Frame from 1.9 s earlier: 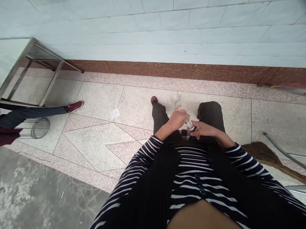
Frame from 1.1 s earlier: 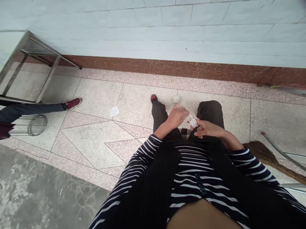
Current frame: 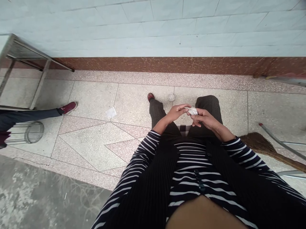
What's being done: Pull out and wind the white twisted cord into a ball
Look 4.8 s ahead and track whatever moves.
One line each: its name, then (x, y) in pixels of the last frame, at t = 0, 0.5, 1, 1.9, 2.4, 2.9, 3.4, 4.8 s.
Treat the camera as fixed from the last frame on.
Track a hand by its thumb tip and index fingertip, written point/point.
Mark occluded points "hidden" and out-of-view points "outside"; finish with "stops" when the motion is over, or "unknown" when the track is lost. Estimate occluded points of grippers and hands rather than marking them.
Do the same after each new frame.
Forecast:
white twisted cord ball: (193, 111) (192, 110) (192, 111) (190, 115) (191, 109) (189, 113) (191, 110) (190, 118)
left hand: (190, 110)/(192, 107) (191, 110)/(191, 108) (192, 109)/(190, 109) (186, 103)/(186, 106) (187, 115)/(187, 117) (186, 109)/(188, 112) (187, 112)/(187, 114) (191, 112)/(191, 114)
right hand: (189, 117)/(188, 115) (192, 110)/(190, 112) (193, 109)/(192, 109) (192, 115)/(192, 115) (187, 109)/(191, 110) (191, 116)/(190, 114) (186, 111)/(189, 110) (192, 121)/(195, 117)

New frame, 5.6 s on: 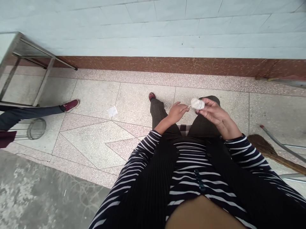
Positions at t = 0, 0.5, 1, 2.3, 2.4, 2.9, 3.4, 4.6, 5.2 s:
white twisted cord ball: (197, 104) (192, 118) (193, 118) (193, 104) (191, 108) (188, 113) (186, 118) (191, 115) (203, 94)
left hand: (188, 109)/(188, 113) (190, 111)/(191, 115) (191, 115)/(190, 118) (187, 117)/(186, 121) (186, 115)/(186, 118) (188, 108)/(188, 111) (187, 114)/(185, 116) (191, 106)/(190, 110) (193, 112)/(191, 117)
right hand: (198, 108)/(201, 105) (196, 121)/(197, 117) (192, 118)/(198, 115) (191, 108)/(199, 106) (190, 110)/(196, 108) (190, 116)/(193, 113) (187, 123)/(184, 116) (191, 120)/(193, 115) (201, 98)/(205, 95)

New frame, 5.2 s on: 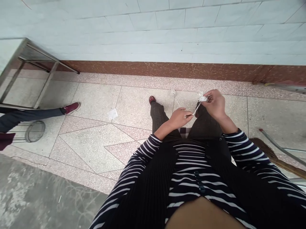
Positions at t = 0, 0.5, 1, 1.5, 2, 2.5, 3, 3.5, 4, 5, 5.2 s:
white twisted cord ball: (203, 98) (203, 105) (189, 122) (193, 115) (195, 117) (197, 107) (194, 117) (190, 119) (192, 120) (199, 106) (197, 113)
left hand: (192, 115)/(191, 120) (190, 115)/(187, 122) (188, 111)/(186, 116) (189, 118)/(187, 122) (190, 113)/(191, 118) (190, 121)/(189, 125) (187, 112)/(188, 117) (186, 116)/(186, 118) (192, 114)/(191, 118) (178, 109)/(177, 116) (173, 102)/(172, 109)
right hand: (201, 101)/(204, 98) (201, 110)/(206, 105) (190, 128)/(192, 122) (196, 118)/(197, 113) (196, 121)/(195, 112) (195, 113)/(199, 106) (194, 123)/(193, 115) (192, 122)/(190, 116) (195, 123)/(192, 118) (198, 110)/(201, 105) (198, 116)/(197, 109)

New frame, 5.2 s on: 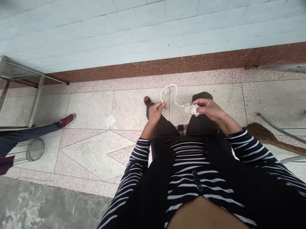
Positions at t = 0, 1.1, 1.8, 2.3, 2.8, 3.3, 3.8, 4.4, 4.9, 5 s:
white twisted cord ball: (192, 109) (192, 102) (185, 117) (195, 100) (195, 104) (190, 118) (187, 123) (186, 116) (193, 98) (190, 101)
left hand: (166, 102)/(167, 108) (180, 115)/(178, 121) (186, 106)/(186, 111) (190, 119)/(188, 123) (188, 118)/(184, 124) (183, 115)/(183, 119) (182, 114)/(183, 116) (182, 113)/(183, 115) (187, 122)/(182, 128) (187, 121)/(181, 128)
right hand: (193, 112)/(192, 105) (193, 104)/(192, 99) (188, 121)/(186, 113) (196, 102)/(196, 98) (193, 107)/(196, 101) (189, 122)/(189, 114) (190, 124)/(186, 119) (187, 117)/(185, 113) (191, 100)/(194, 94) (189, 103)/(190, 97)

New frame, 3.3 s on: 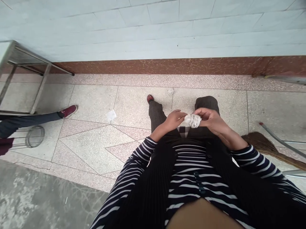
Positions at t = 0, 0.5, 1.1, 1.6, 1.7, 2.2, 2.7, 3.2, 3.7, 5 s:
white twisted cord ball: (193, 120) (189, 125) (189, 118) (198, 101) (195, 103) (196, 112) (187, 122) (195, 107) (193, 128) (194, 111)
left hand: (186, 117)/(186, 121) (185, 116)/(186, 118) (186, 115)/(186, 117) (189, 124)/(184, 130) (189, 124)/(183, 129) (187, 116)/(184, 123) (184, 114)/(185, 116) (188, 123)/(188, 126) (188, 114)/(189, 117) (187, 121)/(187, 124)
right hand: (192, 124)/(193, 116) (192, 126)/(189, 122) (190, 120)/(189, 115) (196, 103)/(199, 97) (193, 106)/(195, 99) (192, 114)/(196, 109) (186, 129)/(187, 121) (193, 113)/(198, 106) (194, 135)/(189, 122) (195, 115)/(197, 109)

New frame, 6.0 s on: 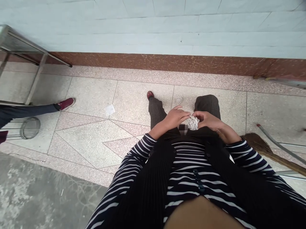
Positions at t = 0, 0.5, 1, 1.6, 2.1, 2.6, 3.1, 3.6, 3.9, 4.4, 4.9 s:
white twisted cord ball: (193, 123) (194, 119) (190, 116) (194, 108) (194, 115) (188, 114) (206, 90) (195, 112) (198, 103) (194, 114) (190, 116)
left hand: (189, 116)/(190, 118) (184, 102)/(184, 107) (182, 96)/(182, 99) (187, 119)/(185, 122) (186, 115)/(185, 119) (185, 115)/(184, 118) (186, 118)/(182, 122) (188, 112)/(186, 117) (187, 119)/(185, 123) (187, 112)/(188, 115) (187, 116)/(186, 118)
right hand: (195, 128)/(192, 121) (196, 126)/(194, 116) (192, 122)/(192, 113) (191, 113)/(193, 105) (194, 118)/(195, 111) (188, 118)/(189, 112) (203, 94)/(210, 89) (195, 117)/(195, 110) (196, 108)/(202, 101) (193, 118)/(193, 110) (191, 118)/(189, 109)

